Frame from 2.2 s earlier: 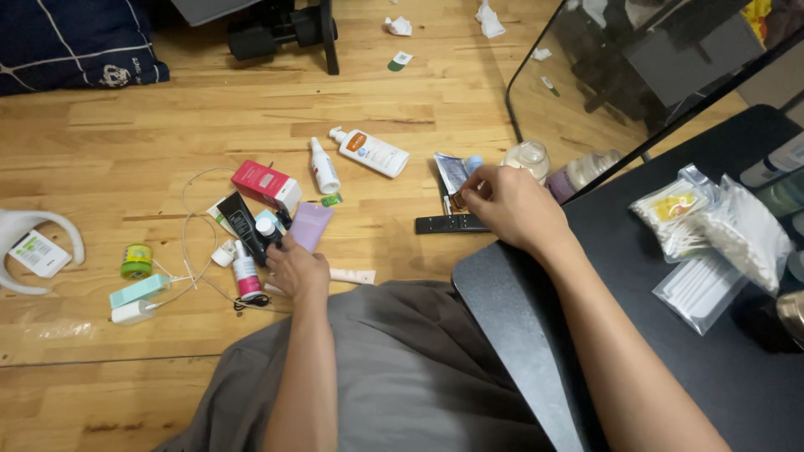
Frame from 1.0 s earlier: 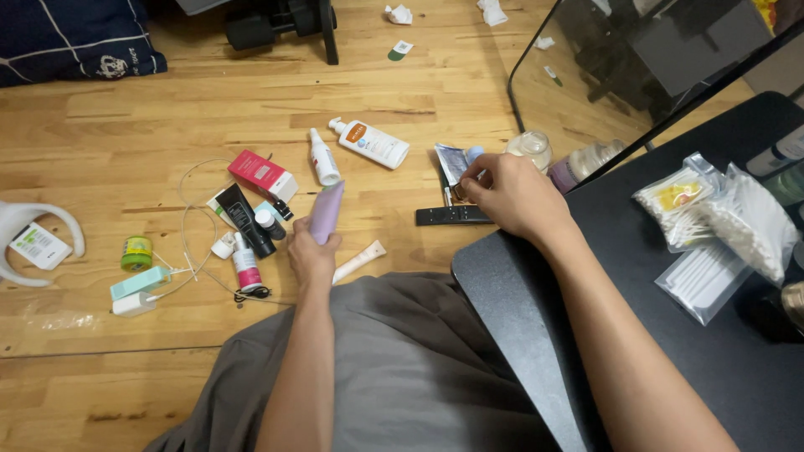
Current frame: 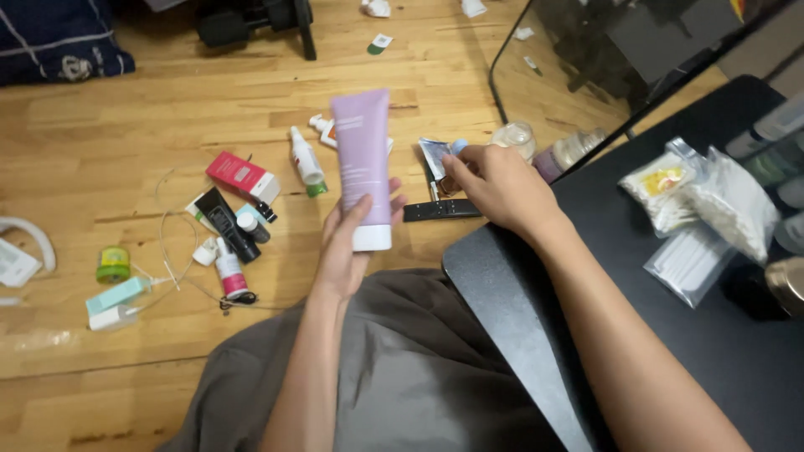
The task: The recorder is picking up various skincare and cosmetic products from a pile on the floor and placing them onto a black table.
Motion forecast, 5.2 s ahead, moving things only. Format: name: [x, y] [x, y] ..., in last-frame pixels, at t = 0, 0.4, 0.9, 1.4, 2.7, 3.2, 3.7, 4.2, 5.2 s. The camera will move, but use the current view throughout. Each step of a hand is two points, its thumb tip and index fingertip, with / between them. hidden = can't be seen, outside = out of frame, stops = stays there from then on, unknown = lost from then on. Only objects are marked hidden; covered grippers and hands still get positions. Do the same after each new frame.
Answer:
purple Paula's Choice tube: [364, 167] [493, 115] [636, 155] outside outside outside outside outside hidden
left hand: [364, 197]/[377, 176] [482, 160]/[489, 136] [616, 214]/[605, 157] outside [764, 268]/[762, 268] [764, 271]/[760, 269] [760, 273]/[757, 270] [752, 267]/[749, 265] [347, 188]/[362, 182]
right hand: [447, 164]/[458, 174] [516, 128]/[493, 137] [647, 171]/[619, 156] outside outside outside outside unknown

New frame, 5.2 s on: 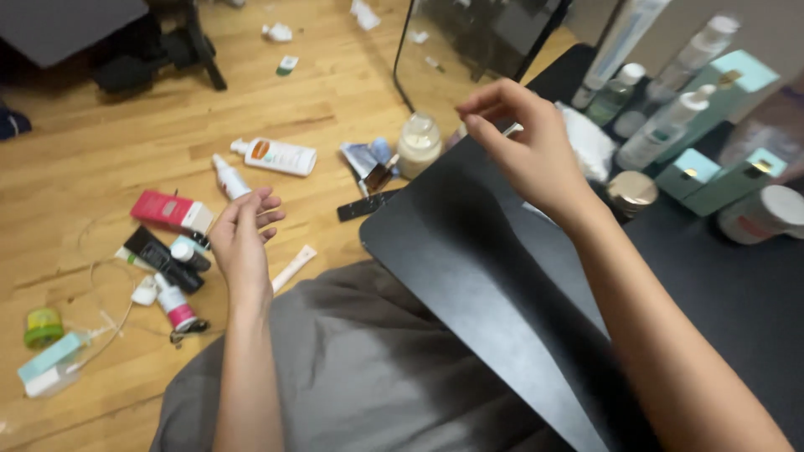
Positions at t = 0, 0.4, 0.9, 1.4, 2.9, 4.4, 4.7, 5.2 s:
glass candle jar with lid: [418, 146] [418, 146] [418, 146] [418, 138] [397, 70] outside outside outside
left hand: [252, 200]/[267, 192] [285, 246]/[292, 244] [371, 185]/[367, 167] [430, 163]/[391, 116] [414, 97]/[379, 32] outside outside outside
right hand: [471, 122]/[467, 112] [391, 139]/[388, 138] [404, 138]/[399, 134] [411, 135]/[411, 131] [387, 148]/[438, 33] outside outside outside

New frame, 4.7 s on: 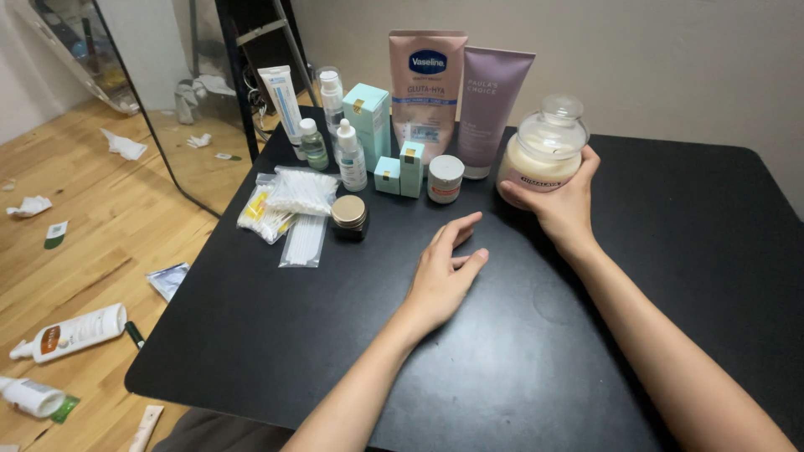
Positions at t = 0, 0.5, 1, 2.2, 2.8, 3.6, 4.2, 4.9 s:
white pump bottle with orange label: [75, 331] [75, 331] [75, 331] [75, 331] [75, 331] [67, 346] [68, 340] [87, 361]
left hand: [485, 253]/[479, 213] [473, 243]/[470, 215] [446, 230]/[448, 208] [22, 434]/[40, 421] [100, 396]/[109, 381] [75, 346]/[48, 333] [80, 337]/[61, 326] [81, 362]/[45, 384]
right hand: [505, 184]/[572, 141] [505, 188]/[573, 143] [513, 192]/[584, 138] [141, 324]/[126, 323] [105, 308]/[106, 301] [117, 335]/[131, 319] [106, 338]/[123, 321] [115, 339]/[133, 319]

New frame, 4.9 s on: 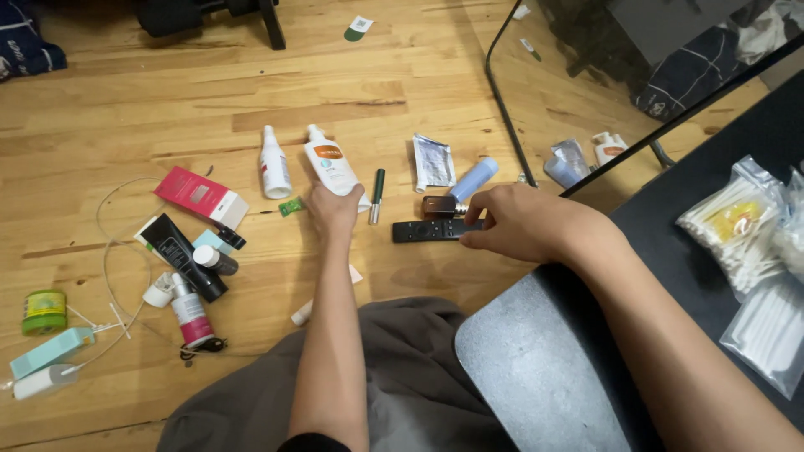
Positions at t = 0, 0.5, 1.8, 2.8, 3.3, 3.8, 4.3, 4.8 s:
white pump bottle with orange label: [332, 164] [407, 68] outside outside outside outside outside outside
left hand: [357, 185]/[322, 179] [448, 125]/[408, 79] outside [767, 435]/[769, 414] [772, 439]/[768, 422] [770, 442]/[772, 426] [771, 446]/[770, 429] outside/[776, 436]
right hand: [465, 244]/[475, 225] [473, 192]/[496, 156] outside outside outside outside outside outside

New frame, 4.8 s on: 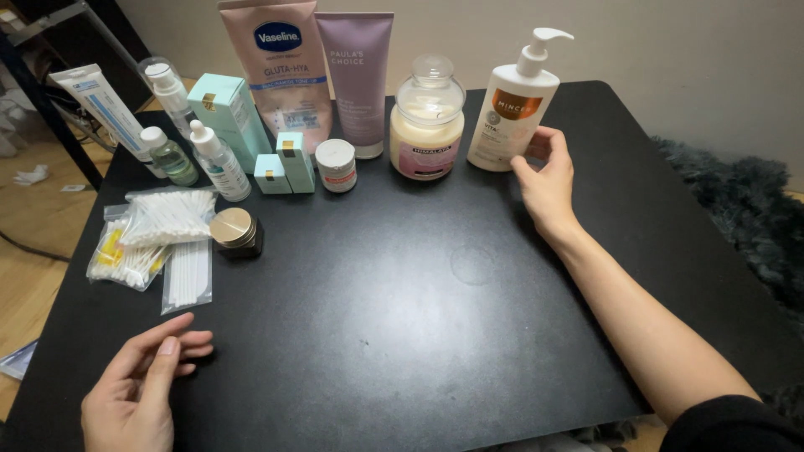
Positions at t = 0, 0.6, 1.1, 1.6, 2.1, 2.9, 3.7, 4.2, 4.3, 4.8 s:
white pump bottle with orange label: [513, 113] [504, 105] [504, 105] [504, 105] [499, 99] hidden hidden hidden hidden hidden
left hand: [170, 340]/[186, 324] [169, 341]/[185, 322] [175, 338]/[190, 318] [177, 339]/[195, 317] [182, 337]/[201, 317] [55, 388]/[80, 356] outside outside outside outside
right hand: [515, 157]/[526, 132] [505, 153]/[516, 146] [508, 159]/[513, 144] [502, 153]/[530, 125] [482, 152]/[488, 124] [264, 279]/[256, 248] outside outside outside outside

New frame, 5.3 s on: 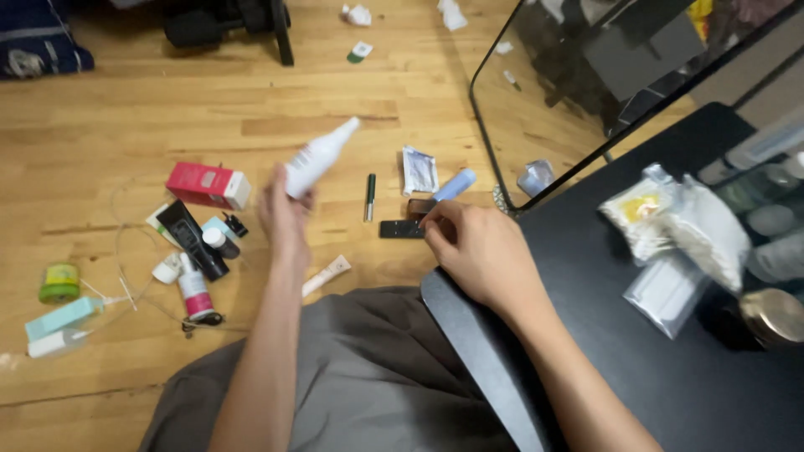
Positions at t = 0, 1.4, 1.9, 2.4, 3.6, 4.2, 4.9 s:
small white spray bottle: [318, 158] [747, 349] [742, 361] outside outside outside hidden
left hand: [279, 168]/[288, 173] [782, 438]/[785, 365] outside/[764, 381] outside/[785, 400] outside/[792, 425] [792, 444]/[799, 414] [368, 252]/[369, 245]
right hand: [431, 227]/[434, 224] [801, 415]/outside [766, 427]/outside outside outside outside [639, 298]/[642, 274]

